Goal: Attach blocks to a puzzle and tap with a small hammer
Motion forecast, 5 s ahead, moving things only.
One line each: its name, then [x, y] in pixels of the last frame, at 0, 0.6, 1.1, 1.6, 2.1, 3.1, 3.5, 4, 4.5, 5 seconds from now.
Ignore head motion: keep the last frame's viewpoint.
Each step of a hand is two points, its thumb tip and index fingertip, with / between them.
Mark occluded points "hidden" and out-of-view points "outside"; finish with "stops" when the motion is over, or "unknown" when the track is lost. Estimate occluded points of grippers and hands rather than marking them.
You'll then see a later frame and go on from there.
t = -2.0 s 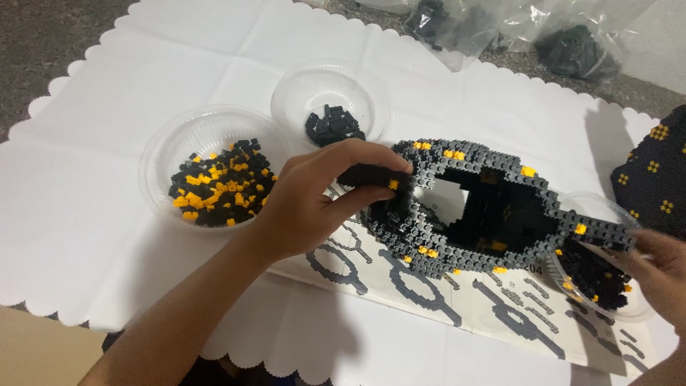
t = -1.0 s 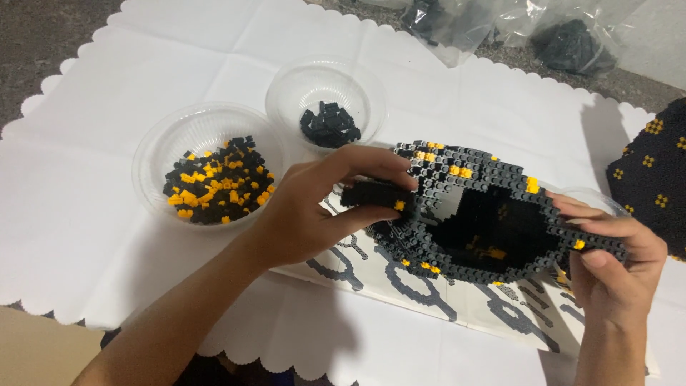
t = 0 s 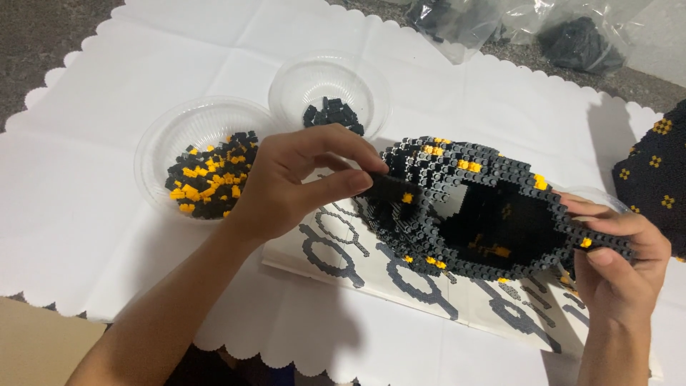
left hand: [367, 178]/[374, 166] [367, 178]/[372, 168] [202, 54]/[254, 74] [170, 22]/[236, 62] [355, 242]/[384, 157] [371, 202]/[389, 170] [371, 200]/[389, 168] [371, 198]/[387, 167] stops
right hand: [592, 251]/[592, 226] [589, 253]/[593, 229] [589, 255]/[594, 233] [594, 259]/[595, 234] [587, 254]/[585, 230] [588, 227]/[591, 208] [602, 226]/[613, 200] [620, 273]/[583, 222] [581, 234]/[580, 218] [578, 243]/[577, 213]

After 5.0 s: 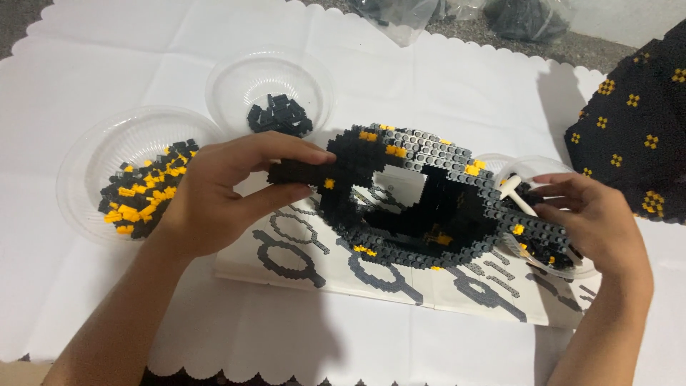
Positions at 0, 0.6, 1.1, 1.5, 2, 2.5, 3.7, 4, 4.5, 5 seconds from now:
black and yellow block model: [412, 198] [410, 199] [409, 200] [408, 201] [409, 200] [408, 199] [408, 204] [407, 202] [400, 206] [398, 212]
tiny black block: hidden hidden hidden hidden hidden hidden hidden hidden [599, 154] [399, 179]
left hand: [308, 189]/[319, 158] [309, 192]/[318, 160] [306, 191]/[315, 158] [306, 191]/[315, 157] [307, 191]/[318, 158] [307, 190]/[315, 157] [311, 194]/[316, 165] [329, 211]/[321, 182] [333, 220]/[329, 195] [337, 221]/[341, 197]
right hand: [537, 211]/[534, 182] [558, 211]/[566, 177] [544, 214]/[546, 193] [550, 212]/[556, 180] [561, 207]/[569, 168] [571, 241]/[539, 214] [559, 199]/[568, 178] [560, 184]/[563, 177] [611, 158]/[601, 148] [406, 177]/[406, 177]

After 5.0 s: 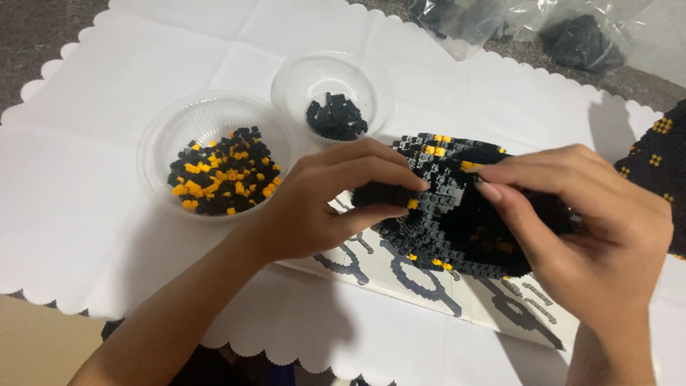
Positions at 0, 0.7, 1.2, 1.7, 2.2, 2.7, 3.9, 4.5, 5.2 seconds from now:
tiny black block: [478, 179] [462, 170] [460, 179] [455, 192] [455, 192] [458, 191] stops
left hand: [406, 212]/[422, 188] [428, 201]/[408, 184] [424, 211]/[394, 202] [419, 208]/[394, 202] [420, 209]/[392, 203] [424, 208]/[393, 199] [427, 207]/[397, 199] [426, 204]/[398, 198] [425, 202]/[399, 194]
right hand: [485, 178]/[485, 178] [469, 170]/[473, 168] [490, 178]/[470, 170] [482, 190]/[468, 188] [482, 186]/[472, 192] [490, 188]/[476, 197] [489, 182]/[478, 194] [492, 182]/[477, 193] [486, 188]/[476, 190]

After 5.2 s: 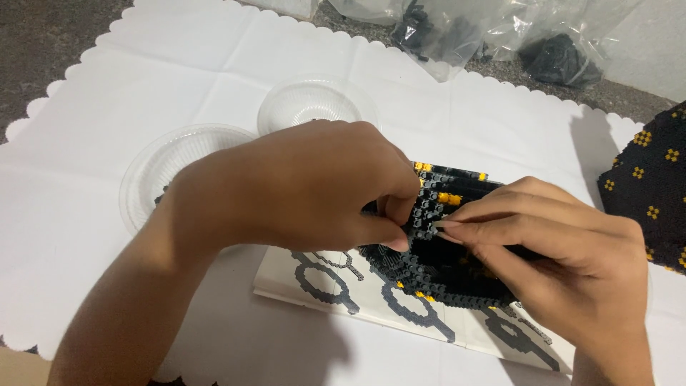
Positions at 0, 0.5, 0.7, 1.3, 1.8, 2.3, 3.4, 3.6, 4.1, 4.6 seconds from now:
small white hammer: hidden hidden hidden hidden hidden hidden [584, 284] [578, 281] [578, 263] [577, 234]
left hand: [401, 245]/[375, 237] [401, 247]/[377, 237] [402, 250]/[375, 239] [402, 246]/[379, 236] [400, 246]/[385, 229] [425, 233]/[422, 223] [390, 232]/[415, 210] [387, 231]/[412, 205] [387, 234]/[412, 208] [391, 232]/[412, 200]
right hand: [462, 232]/[452, 234] [461, 233]/[452, 239] [465, 230]/[453, 242] [466, 236]/[461, 247] [461, 234]/[458, 247] [446, 238]/[457, 234] [626, 285]/[617, 270] [600, 296]/[591, 283] [638, 265]/[623, 262] [611, 282]/[588, 266]

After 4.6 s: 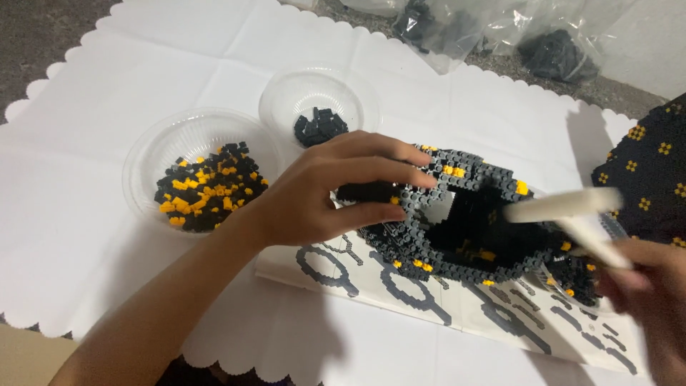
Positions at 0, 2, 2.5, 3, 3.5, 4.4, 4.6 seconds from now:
small white hammer: [579, 223] [653, 198] [626, 190] outside [515, 213] [656, 178] [671, 174]
right hand: [611, 268]/[589, 253] [658, 245]/[641, 242] [639, 228]/[624, 228] outside/[665, 244] [577, 256]/[550, 237] unknown

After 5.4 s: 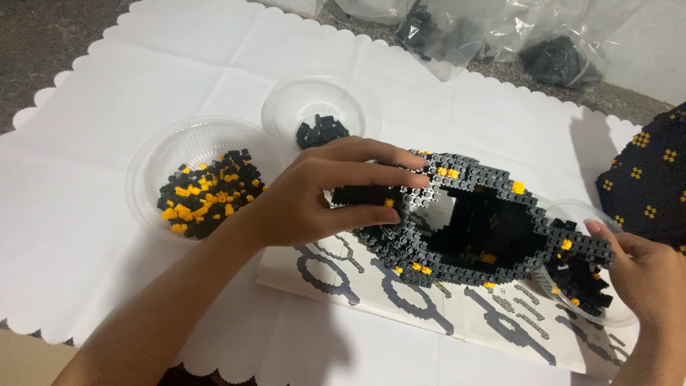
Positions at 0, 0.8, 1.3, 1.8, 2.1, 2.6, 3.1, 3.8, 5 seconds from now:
small white hammer: hidden hidden hidden [613, 226] [491, 214] [492, 201] [467, 205] [476, 209] [614, 216]
right hand: [591, 226]/[595, 254] [631, 277]/[596, 251] [584, 265]/[585, 244] [614, 276]/[617, 241] [518, 240]/[500, 203] [530, 233]/[515, 190] [516, 240]/[494, 195] [516, 249]/[495, 196] [625, 236]/[625, 229]

